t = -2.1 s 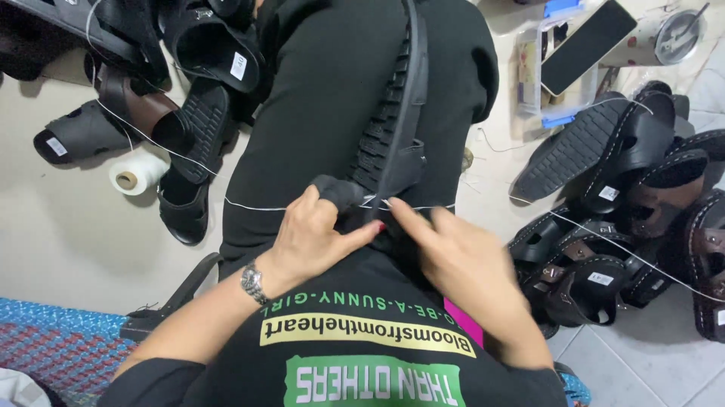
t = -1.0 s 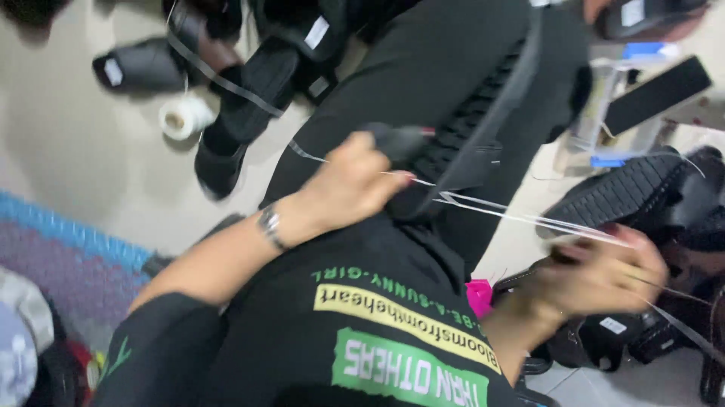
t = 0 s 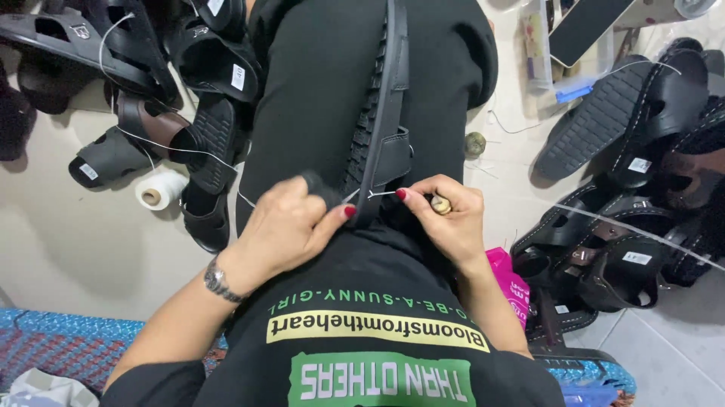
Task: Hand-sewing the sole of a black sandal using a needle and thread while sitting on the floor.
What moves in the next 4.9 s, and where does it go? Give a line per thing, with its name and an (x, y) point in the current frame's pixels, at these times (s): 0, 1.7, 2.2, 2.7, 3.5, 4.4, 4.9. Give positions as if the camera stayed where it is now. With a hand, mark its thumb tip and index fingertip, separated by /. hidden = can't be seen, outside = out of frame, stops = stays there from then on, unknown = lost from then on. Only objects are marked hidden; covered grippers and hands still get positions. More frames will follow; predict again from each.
black sandal with treaded sole: (381, 119) (381, 119) (381, 117) (378, 112) (377, 114) (382, 109) (363, 116)
wooden-handled sewing awl: (439, 203) (421, 183) (413, 188) (390, 193) (409, 206) (431, 200) (421, 216)
white sewing thread: (374, 194) hidden (344, 196) (344, 196) (356, 198) (365, 198) (362, 190)
right hand: (401, 193)/(405, 198) (420, 203)/(387, 171) (411, 204)/(376, 178) (382, 205)/(370, 179) (427, 225)/(394, 193) (414, 230)/(419, 229) (398, 190)/(396, 182)

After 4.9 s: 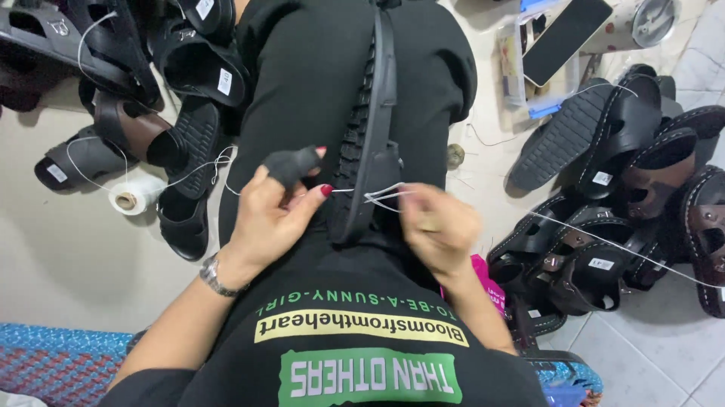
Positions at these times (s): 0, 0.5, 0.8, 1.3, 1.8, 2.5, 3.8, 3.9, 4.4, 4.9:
black sandal with treaded sole: (369, 127) (369, 127) (369, 127) (369, 127) (375, 131) (387, 124) (376, 115) stops
wooden-handled sewing awl: (428, 224) (434, 228) (438, 230) (458, 158) (426, 204) (402, 197) (454, 208) (463, 207) (436, 207) (439, 192)
white sewing thread: (374, 196) (371, 194) (381, 193) (379, 191) (374, 203) (374, 203) (380, 193) (385, 192) (386, 177) (381, 186)
left hand: (327, 190)/(321, 155) (225, 152)/(224, 123) (349, 245)/(340, 254) (330, 251)/(301, 271) (348, 236)/(354, 129) (370, 232)/(378, 131) (371, 228)/(344, 146) (371, 225)/(349, 145) (339, 185)/(334, 154) (113, 117)/(84, 108)
right hand: (406, 198)/(405, 190) (711, 268)/(711, 265) (409, 236)/(408, 228) (427, 147)/(433, 158) (421, 221)/(393, 192) (393, 212)/(381, 191) (400, 215)/(416, 201) (424, 231)/(434, 204) (422, 179)/(422, 170) (622, 219)/(644, 203)

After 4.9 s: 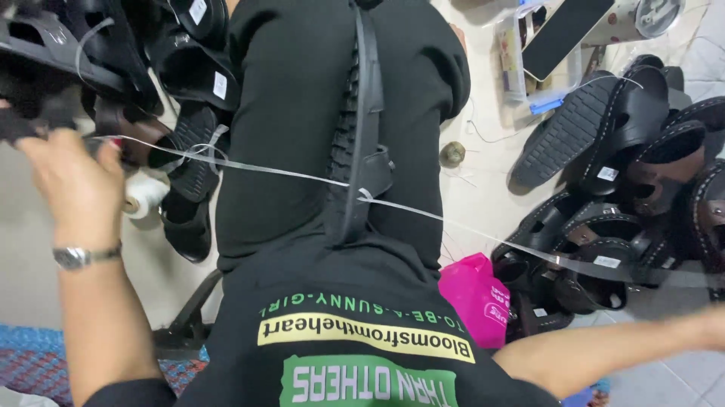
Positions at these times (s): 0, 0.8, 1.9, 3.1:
wooden-handled sewing awl: (425, 197) (427, 171) (407, 198) (448, 225)
left hand: (104, 145)/(76, 140) (313, 248)/(276, 264) (350, 229)/(348, 129) (353, 208)/(315, 153)
right hand: (632, 213)/(656, 194) (393, 163)/(399, 167) (408, 212)/(372, 182) (453, 246)/(422, 207)

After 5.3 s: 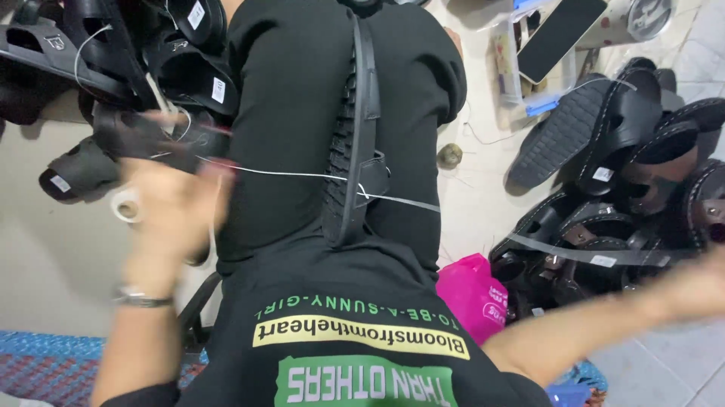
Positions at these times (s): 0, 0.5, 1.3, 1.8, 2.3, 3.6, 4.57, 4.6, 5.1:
black sandal with treaded sole: (356, 130) (363, 131) (363, 123) (364, 137) (364, 148) (374, 159) (371, 151) stops
wooden-handled sewing awl: hidden (455, 190) (436, 186) (391, 182) (404, 208) (411, 222) (400, 220) (406, 223) (441, 231)
white sewing thread: (365, 192) (372, 196) (369, 190) (366, 220) (366, 220) (366, 220) (358, 216) (362, 216) (377, 216)
left hand: (223, 176)/(221, 156) (344, 203)/(314, 198) (372, 225)/(363, 159) (342, 224)/(333, 172) (377, 251)/(366, 195) (358, 250)/(362, 164) (372, 240)/(342, 215) (377, 240)/(342, 214) (376, 252)/(346, 186)
right hand: (681, 218)/(689, 191) (436, 190)/(430, 196) (402, 176)/(398, 153) (376, 194)/(378, 173) (389, 213)/(377, 181) (401, 230)/(392, 209) (400, 228)/(382, 210) (407, 232)/(384, 213) (400, 238)/(401, 229)

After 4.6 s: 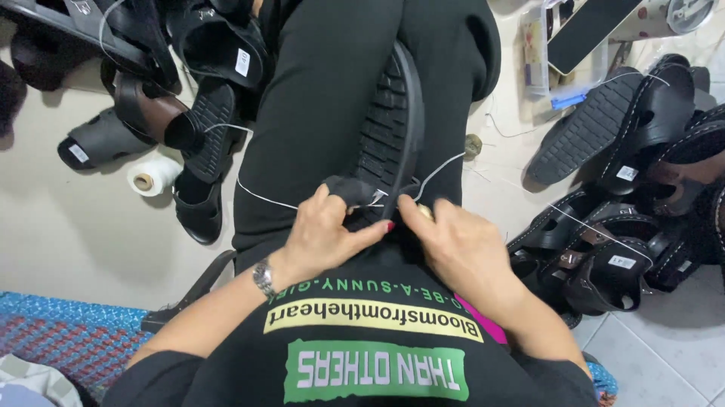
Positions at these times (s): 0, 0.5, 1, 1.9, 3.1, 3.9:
wooden-handled sewing awl: (423, 210) (456, 221) (488, 229) hidden (447, 186) (414, 178)
white sewing thread: (377, 200) (392, 201) (410, 200) (401, 192) (399, 185) (378, 186)
left hand: (391, 226)/(357, 197) (388, 238)/(363, 169) (405, 231)/(375, 163) (288, 170)/(292, 138) (348, 200)/(351, 99) (359, 209)/(350, 175)
right hand: (422, 219)/(400, 198) (413, 226)/(415, 217) (467, 241)/(466, 241) (687, 223)/(683, 187) (440, 201)/(416, 171) (412, 192)/(414, 174)

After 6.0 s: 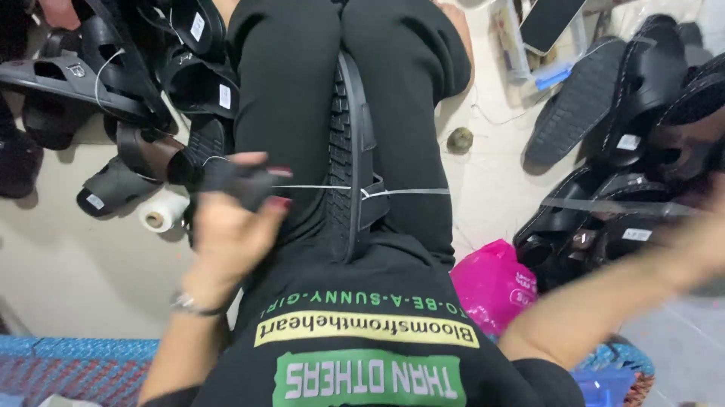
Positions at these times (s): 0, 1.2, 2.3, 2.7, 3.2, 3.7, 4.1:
black sandal with treaded sole: (352, 153) (349, 145) (349, 145) (341, 162) (344, 159) (330, 158) (347, 155)
wooden-handled sewing awl: hidden (403, 162) (380, 137) (468, 170) (388, 189) (405, 193) (458, 183)
white sewing thread: (365, 192) (259, 224) (259, 224) (346, 196) (344, 196) (358, 197) (377, 202)
left hand: (275, 203)/(274, 179) (366, 245)/(321, 241) (370, 232)/(326, 223) (157, 174)/(142, 194) (354, 243)/(333, 143) (342, 225)/(320, 130) (356, 233)/(344, 146)
right hand: (625, 168)/(648, 137) (371, 156)/(372, 168) (349, 143)/(356, 155) (460, 196)/(446, 161) (384, 206)/(354, 184) (392, 210)/(386, 185) (430, 200)/(433, 203)

